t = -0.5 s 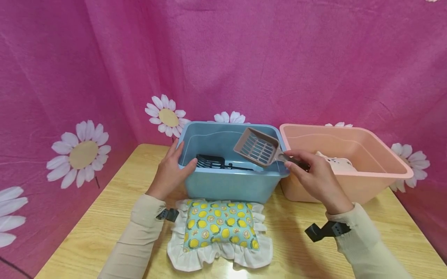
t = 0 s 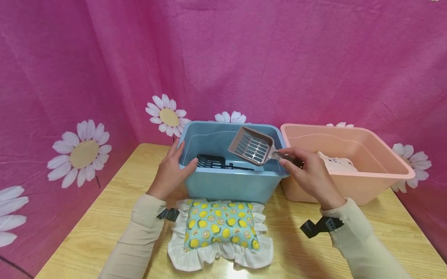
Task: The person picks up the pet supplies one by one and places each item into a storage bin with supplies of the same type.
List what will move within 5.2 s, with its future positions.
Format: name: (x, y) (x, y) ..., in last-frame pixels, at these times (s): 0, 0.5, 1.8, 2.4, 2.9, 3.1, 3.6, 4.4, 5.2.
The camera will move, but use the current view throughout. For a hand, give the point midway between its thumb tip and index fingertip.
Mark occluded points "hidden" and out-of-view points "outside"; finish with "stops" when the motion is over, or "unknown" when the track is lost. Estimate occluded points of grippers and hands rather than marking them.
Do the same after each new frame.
brown slotted litter scoop: (258, 148) (248, 148) (237, 146) (234, 144) (228, 145) (224, 146) (222, 150) (223, 154) (224, 158)
right hand: (280, 156) (270, 154) (257, 150) (254, 150) (249, 149) (247, 148) (244, 150) (244, 153) (244, 156)

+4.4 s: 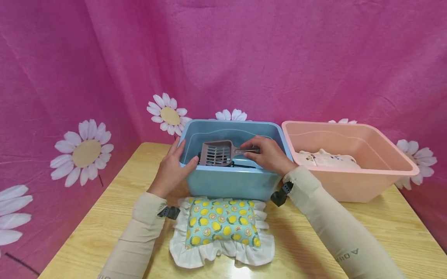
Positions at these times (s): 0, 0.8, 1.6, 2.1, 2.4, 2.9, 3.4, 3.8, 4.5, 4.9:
brown slotted litter scoop: (223, 153) (225, 157) (227, 159) (227, 160) (228, 162) (228, 165) hidden hidden hidden hidden

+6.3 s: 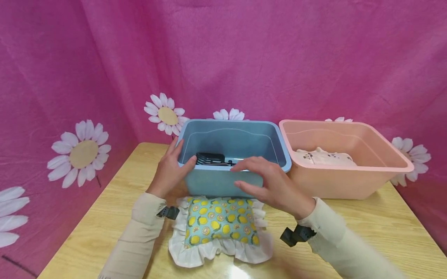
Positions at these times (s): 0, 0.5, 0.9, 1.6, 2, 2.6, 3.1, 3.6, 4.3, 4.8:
right hand: (236, 177) (228, 192) (222, 200) (217, 213) (218, 214) (214, 216) (213, 218) (211, 221) (213, 220) (216, 222)

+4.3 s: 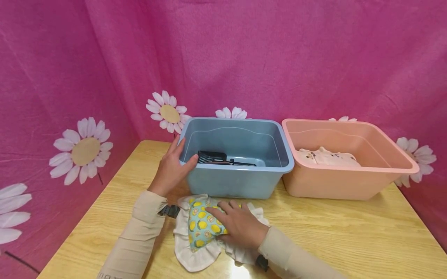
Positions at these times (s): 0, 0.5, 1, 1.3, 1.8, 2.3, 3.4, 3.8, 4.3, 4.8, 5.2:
lemon-print pillow with white ruffle: (224, 227) (225, 228) (229, 227) (230, 227) (237, 223) (247, 221) (269, 215) (277, 214) (290, 211) (305, 212) (322, 209)
right hand: (214, 220) (218, 221) (221, 219) (222, 218) (229, 211) (239, 209) (262, 205) (269, 203) (282, 199) (296, 203) (305, 200)

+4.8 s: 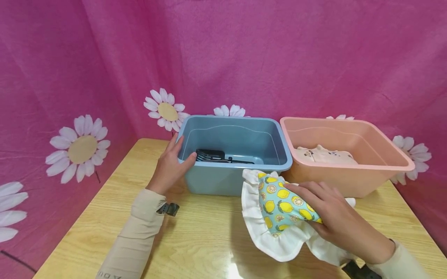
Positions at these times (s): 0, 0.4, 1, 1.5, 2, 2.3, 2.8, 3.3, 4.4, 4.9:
lemon-print pillow with white ruffle: (303, 209) (319, 207) (335, 195) (345, 182) (351, 172) (352, 164) (352, 152) (352, 142) (339, 135) (332, 141)
right hand: (294, 200) (303, 198) (319, 186) (333, 175) (337, 165) (338, 161) (338, 154) (342, 141) (325, 136) (317, 142)

